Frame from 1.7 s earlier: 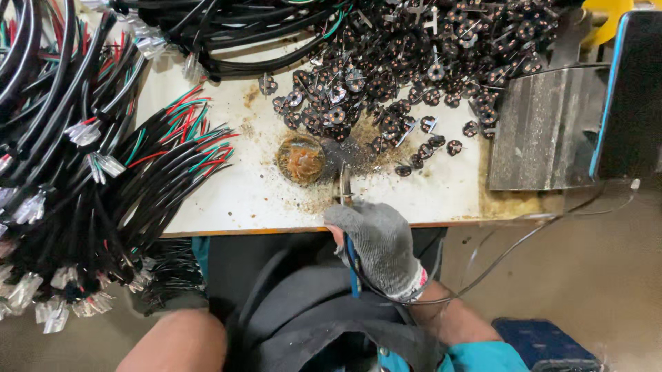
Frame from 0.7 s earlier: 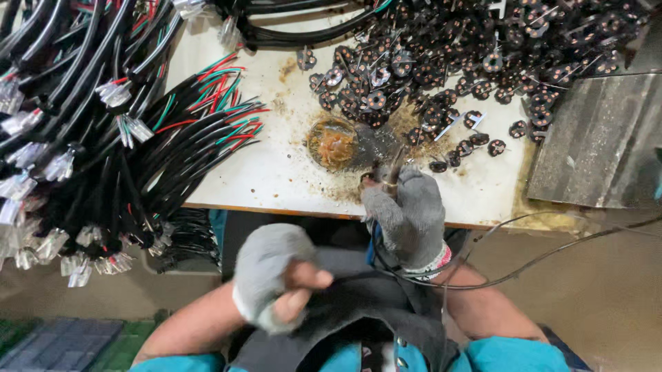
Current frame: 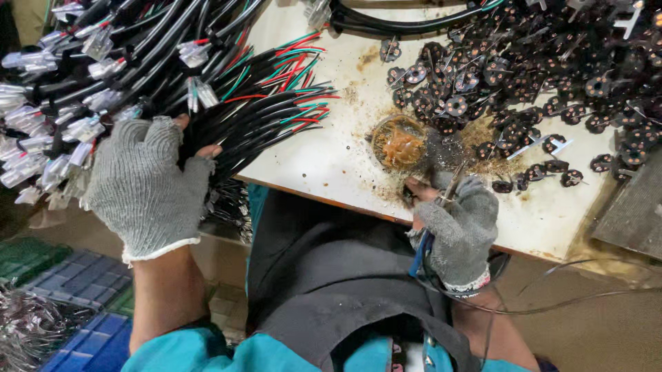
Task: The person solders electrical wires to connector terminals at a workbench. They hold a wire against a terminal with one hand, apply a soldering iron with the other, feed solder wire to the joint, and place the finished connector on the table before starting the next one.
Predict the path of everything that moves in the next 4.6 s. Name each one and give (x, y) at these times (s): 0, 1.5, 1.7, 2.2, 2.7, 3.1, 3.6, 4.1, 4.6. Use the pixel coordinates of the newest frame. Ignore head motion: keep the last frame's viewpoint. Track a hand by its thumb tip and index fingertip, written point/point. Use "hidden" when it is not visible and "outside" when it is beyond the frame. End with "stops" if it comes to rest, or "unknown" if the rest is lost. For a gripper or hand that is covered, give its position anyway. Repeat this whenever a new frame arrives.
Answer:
blue-handled soldering iron: (437, 220) (435, 288) (453, 277) (453, 252) (456, 249) (452, 250) (469, 243) (449, 233) (426, 227)
round black terminal connector: (410, 192) (404, 199) (404, 199) (404, 199) (404, 199) (404, 199) (404, 199) (404, 199) (398, 200)
black cable with red and green wires: hidden (360, 231) (357, 239) (363, 232) (366, 230) (363, 234) (331, 208) (337, 163) (330, 187)
left hand: (216, 149)/(184, 127) (358, 238)/(363, 224) (375, 252)/(389, 236) (379, 242)/(372, 233) (379, 246)/(374, 231) (375, 246)/(374, 237) (356, 196)/(347, 200) (363, 166)/(351, 162) (358, 183)/(346, 184)
right hand: (420, 206)/(417, 198) (387, 262)/(384, 253) (391, 264)/(397, 258) (396, 243)/(401, 238) (400, 244)/(406, 236) (396, 242)/(402, 236) (422, 220)/(430, 217) (413, 207)/(431, 215) (394, 208)/(409, 215)

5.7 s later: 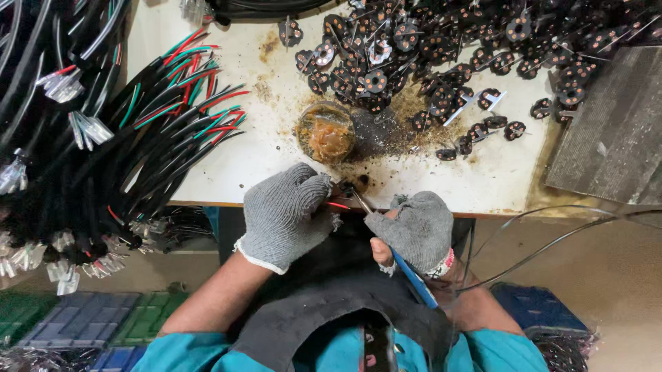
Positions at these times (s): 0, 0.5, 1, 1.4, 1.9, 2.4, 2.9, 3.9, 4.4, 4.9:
blue-handled soldering iron: (394, 251) (385, 244) (397, 245) (384, 242) (387, 237) (391, 227) (396, 229) (392, 200) (416, 207) (412, 210)
round black terminal connector: (344, 190) (344, 190) (344, 190) (344, 190) (344, 190) (344, 190) (344, 190) (347, 189) (352, 189) (361, 199)
black cable with red and green wires: (327, 204) (330, 202) (330, 200) (331, 198) (331, 188) (330, 191) (332, 196) (331, 192) (328, 199) (337, 210)
left hand: (332, 213)/(327, 196) (336, 208)/(331, 191) (334, 210)/(333, 190) (337, 203)/(330, 191) (335, 191)/(331, 182) (335, 193)/(334, 186) (338, 204)/(334, 188) (336, 206)/(330, 183) (332, 205)/(332, 195) (344, 214)/(341, 207)
right hand: (374, 239)/(376, 231) (373, 240)/(364, 228) (378, 231)/(374, 225) (371, 234)/(369, 230) (369, 223)/(367, 215) (369, 212)/(373, 195) (373, 219)/(380, 204) (362, 185)/(358, 175) (364, 214)/(367, 189) (360, 209)/(371, 208)

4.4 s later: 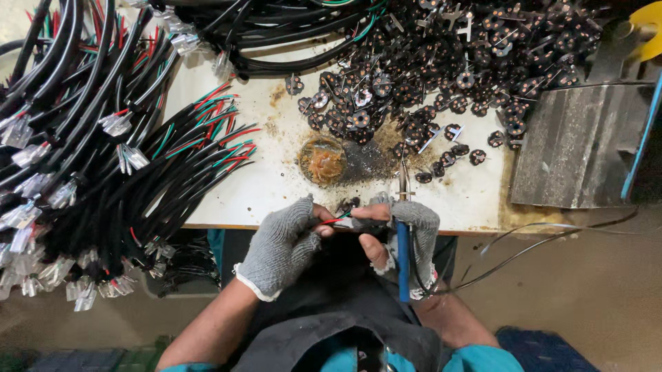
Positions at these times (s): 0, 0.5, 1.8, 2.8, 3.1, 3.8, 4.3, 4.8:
blue-handled soldering iron: (403, 227) (401, 231) (429, 214) (401, 231) (394, 233) (364, 234) (372, 234) (367, 235)
round black terminal connector: (345, 209) (353, 218) (271, 138) (280, 133) (314, 208) (338, 226) (332, 215) (329, 217)
black cable with red and green wires: (325, 223) (333, 234) (271, 183) (275, 176) (283, 235) (323, 227) (314, 218) (317, 226)
left hand: (328, 229)/(328, 220) (339, 237)/(337, 232) (299, 182)/(282, 183) (299, 175)/(287, 176) (298, 255)/(287, 247) (320, 249)/(313, 240) (320, 232)/(311, 229) (322, 236)/(317, 224)
right hand: (357, 236)/(360, 213) (353, 232)/(363, 231) (383, 203)/(413, 195) (364, 213)/(380, 213) (347, 224)/(369, 212) (349, 225)/(337, 215) (333, 235)/(343, 210) (339, 231)/(338, 216)

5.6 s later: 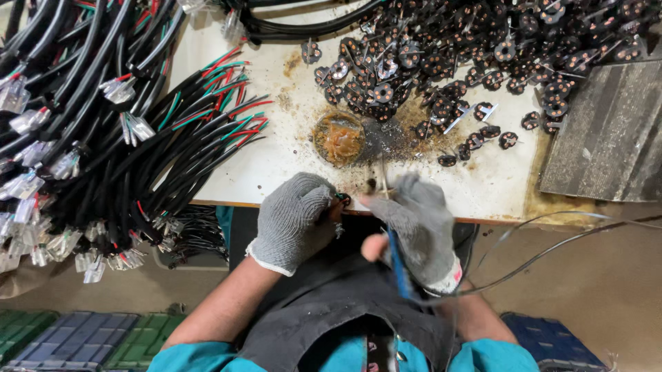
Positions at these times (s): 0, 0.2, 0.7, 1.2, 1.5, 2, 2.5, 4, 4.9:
blue-handled soldering iron: (393, 234) (395, 258) (384, 255) (396, 255) (392, 256) (395, 259) (387, 256) (401, 251) (448, 177)
right hand: (359, 245)/(365, 201) (366, 257)/(371, 235) (362, 238)/(375, 257) (373, 235)/(376, 233) (376, 248)/(370, 237) (377, 248)/(371, 238) (373, 246)/(363, 241) (373, 242)/(380, 227) (419, 155)/(430, 149)

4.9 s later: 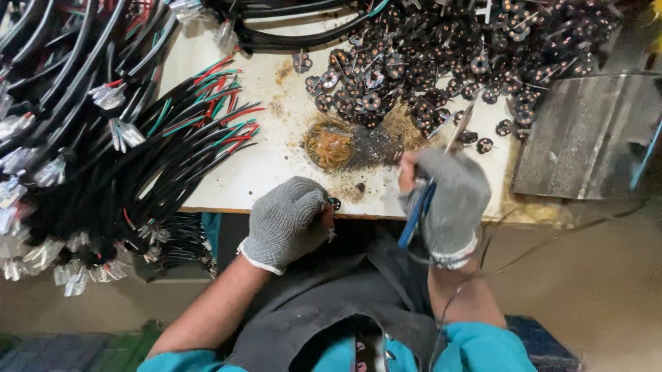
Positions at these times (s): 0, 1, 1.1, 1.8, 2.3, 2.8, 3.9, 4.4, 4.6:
blue-handled soldering iron: (431, 181) (383, 197) (375, 205) (386, 217) (377, 207) (373, 210) (414, 231) (412, 251) (416, 254)
round black terminal connector: (334, 204) (335, 203) (335, 202) (342, 222) (308, 94) hidden hidden hidden hidden
black cable with red and green wires: (326, 205) (328, 202) (328, 202) (310, 221) (264, 194) hidden hidden hidden hidden
left hand: (329, 210)/(321, 208) (328, 214)/(319, 211) (330, 213)/(320, 211) (304, 228)/(304, 212) (249, 214)/(235, 206) (279, 206)/(274, 209) (315, 254)/(316, 239) (328, 234)/(332, 223) (333, 236)/(341, 212)
right hand: (404, 161)/(414, 154) (369, 188)/(371, 175) (366, 197)/(359, 188) (358, 200)/(368, 208) (365, 201)/(358, 190) (344, 201)/(354, 189) (353, 231)/(364, 218) (365, 242)/(375, 236) (367, 248)/(367, 237)

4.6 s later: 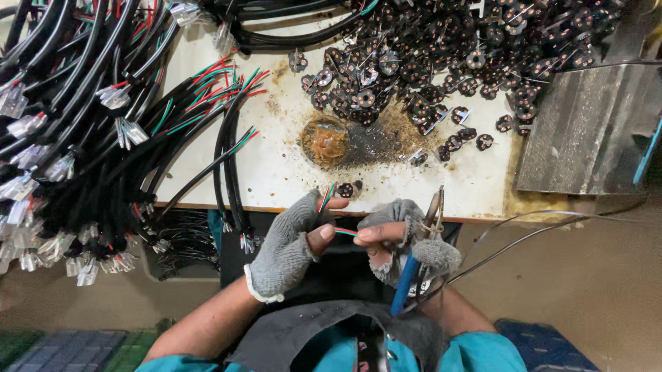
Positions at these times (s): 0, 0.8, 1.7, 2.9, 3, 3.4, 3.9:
blue-handled soldering iron: (417, 253) (409, 232) (412, 221) (395, 238) (392, 243) (393, 253) (383, 262)
black cable with red and green wires: (322, 224) (321, 229) (322, 234) (322, 207) (323, 207) (326, 208) (329, 210)
left hand: (333, 234)/(341, 210) (341, 233)/(341, 229) (343, 228)/(330, 225) (327, 219)/(319, 203) (327, 214)/(320, 204) (328, 215)/(319, 205) (332, 217)/(328, 202)
right hand: (368, 247)/(367, 235) (361, 226)/(363, 226) (364, 219)/(380, 207) (372, 249)/(381, 207) (365, 244)/(373, 215) (367, 240)/(366, 227) (363, 239)/(375, 251)

